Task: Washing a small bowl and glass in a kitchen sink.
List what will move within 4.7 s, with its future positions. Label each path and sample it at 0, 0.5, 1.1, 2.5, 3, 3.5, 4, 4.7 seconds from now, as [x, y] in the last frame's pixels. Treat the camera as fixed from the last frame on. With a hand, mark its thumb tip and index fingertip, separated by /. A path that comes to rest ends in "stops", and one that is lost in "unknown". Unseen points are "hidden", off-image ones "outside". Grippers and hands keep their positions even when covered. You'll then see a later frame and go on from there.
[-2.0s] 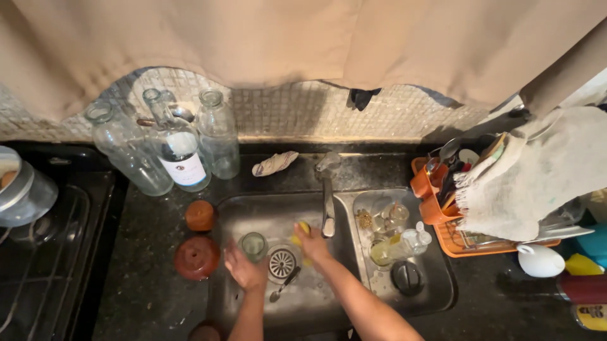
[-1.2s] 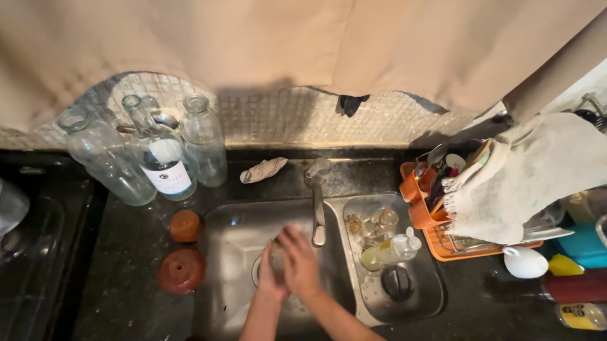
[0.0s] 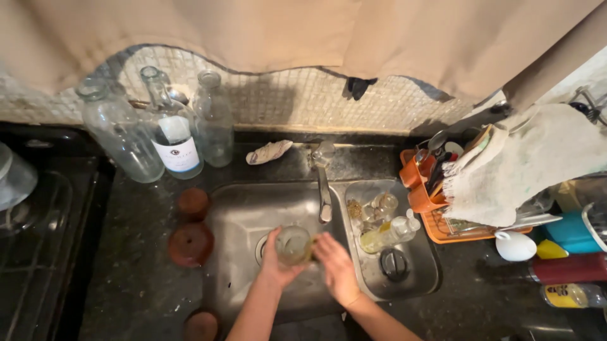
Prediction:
clear drinking glass: [293, 245] [294, 250] [294, 255] [294, 254] [298, 255] [292, 251] [299, 258] [299, 268]
yellow sponge with dark scouring side: [312, 250] [317, 254] [322, 265] [304, 272] [339, 253] [321, 264] [314, 271] [306, 286]
left hand: [278, 229]/[298, 235] [283, 231]/[300, 235] [280, 235]/[298, 242] [283, 236]/[303, 240] [299, 261]/[299, 250] [292, 253]/[293, 247] [302, 251]/[296, 236] [304, 253]/[303, 240]
right hand: [318, 261]/[316, 239] [296, 263]/[307, 235] [314, 260]/[319, 237] [307, 290]/[298, 271] [339, 260]/[340, 243] [322, 258]/[317, 256] [334, 257]/[328, 256] [297, 285]/[292, 275]

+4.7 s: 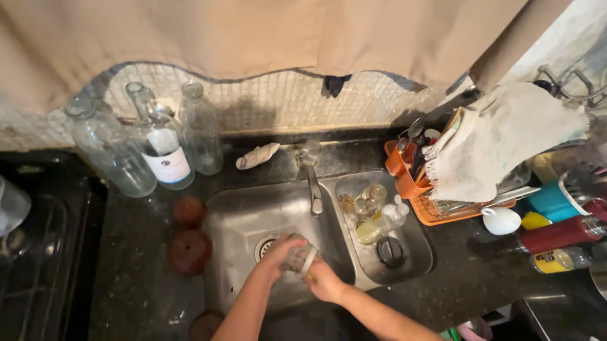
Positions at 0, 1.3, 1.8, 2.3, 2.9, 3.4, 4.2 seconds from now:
clear drinking glass: [300, 257] [300, 244] [300, 246] [299, 247] [301, 239] stops
yellow sponge with dark scouring side: [308, 273] [301, 256] [299, 253] [306, 246] [314, 237] [303, 249] [301, 242]
left hand: [302, 242]/[301, 231] [303, 236]/[305, 222] [299, 232]/[301, 224] [303, 234]/[302, 232] [302, 239]/[307, 217] [302, 228]/[304, 223] [299, 227]/[305, 221]
right hand: [299, 273]/[293, 264] [300, 259]/[293, 246] [301, 262]/[294, 250] [299, 263]/[292, 258] [327, 233]/[313, 230] [304, 256]/[298, 251] [308, 233]/[299, 231]

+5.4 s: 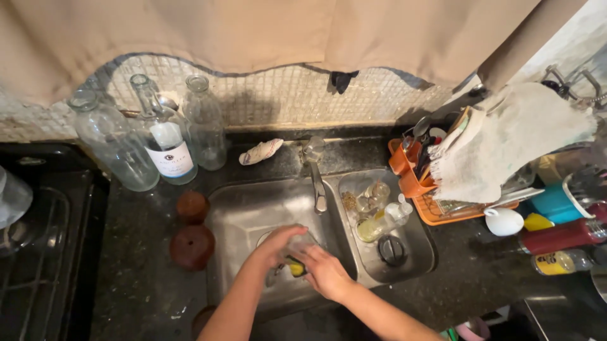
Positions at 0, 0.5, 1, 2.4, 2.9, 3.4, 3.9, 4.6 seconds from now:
yellow sponge with dark scouring side: [297, 268] [305, 256] hidden [301, 249] [309, 245] [309, 244] [294, 244] [299, 251]
right hand: [311, 276]/[293, 250] [317, 258]/[310, 250] [302, 265]/[292, 253] [303, 261]/[299, 244] [317, 257]/[322, 244] [323, 256]/[321, 246] [301, 256]/[295, 247] [300, 268]/[305, 254]

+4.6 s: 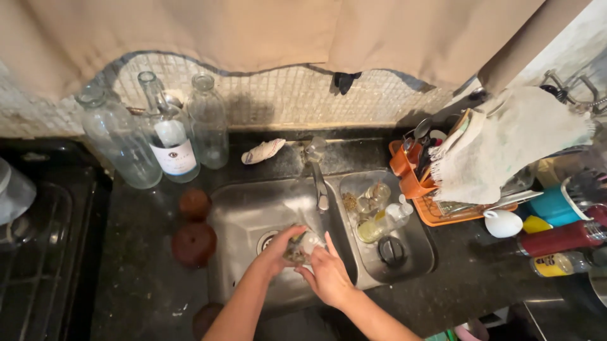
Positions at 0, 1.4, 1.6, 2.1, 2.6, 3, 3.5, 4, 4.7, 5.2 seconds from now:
clear drinking glass: [303, 247] [301, 246] [301, 241] [287, 240] [309, 246] [310, 255] [301, 248] [300, 250] [304, 249] [323, 259]
yellow sponge with dark scouring side: [298, 251] [299, 246] [305, 243] [327, 236] [322, 240] [305, 243] [315, 239] [311, 232] [321, 242] [322, 232]
left hand: [301, 227]/[306, 229] [302, 230]/[304, 230] [305, 236]/[306, 222] [278, 223]/[287, 225] [301, 247]/[291, 246] [313, 276]/[304, 243] [314, 267]/[294, 249] [298, 255]/[302, 247] [289, 257]/[293, 255] [301, 263]/[306, 252]
right hand: [299, 268]/[304, 254] [297, 268]/[297, 252] [316, 244]/[307, 243] [326, 254]/[329, 251] [320, 238]/[312, 235] [320, 231]/[303, 238] [306, 244]/[305, 232] [306, 244]/[301, 232] [300, 263]/[313, 237] [334, 236]/[315, 230]

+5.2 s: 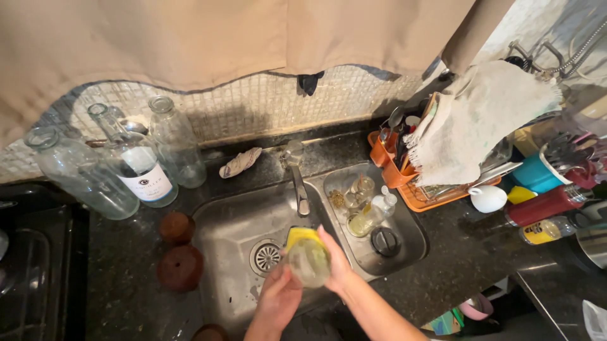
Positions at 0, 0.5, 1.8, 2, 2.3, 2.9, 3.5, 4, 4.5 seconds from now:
clear drinking glass: [308, 264] [314, 272] [295, 239] [297, 244] [291, 238] [303, 229] [289, 231] [289, 229] [282, 228]
yellow sponge with dark scouring side: [303, 238] [304, 245] [360, 244] stops
left hand: [287, 271]/[291, 259] [320, 293]/[310, 292] [277, 228]/[283, 229] [282, 225]/[286, 229] [269, 232]/[277, 228] [289, 217]/[299, 212] [279, 215]/[278, 214] [276, 219]/[290, 221] [275, 216]/[294, 221]
right hand: [316, 239]/[298, 236] [313, 248]/[304, 245] [310, 198]/[307, 198] [300, 222]/[290, 236] [289, 223]/[286, 227] [299, 225]/[304, 210] [286, 218]/[289, 208] [286, 247]/[282, 225] [294, 245]/[292, 238]

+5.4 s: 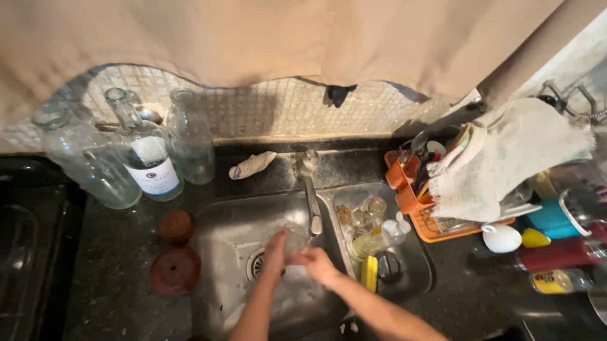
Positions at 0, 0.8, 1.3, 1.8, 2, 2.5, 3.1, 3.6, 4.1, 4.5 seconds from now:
clear drinking glass: [295, 246] [283, 249] [288, 246] [290, 247] [293, 248] [303, 239] [300, 245] [294, 252] [293, 245] [296, 243]
left hand: [286, 234]/[288, 229] [274, 230]/[289, 237] [274, 230]/[287, 237] [280, 229]/[296, 236] [282, 233]/[292, 235] [310, 245]/[298, 226] [288, 232]/[303, 231] [285, 243]/[284, 235] [282, 234]/[299, 237] [283, 232]/[294, 230]
right hand: [296, 255]/[299, 263] [284, 265]/[286, 263] [287, 266]/[279, 262] [292, 267]/[285, 261] [289, 267]/[286, 264] [311, 231]/[309, 238] [303, 265]/[300, 260] [301, 232]/[298, 236] [298, 272]/[285, 252] [293, 267]/[286, 260]

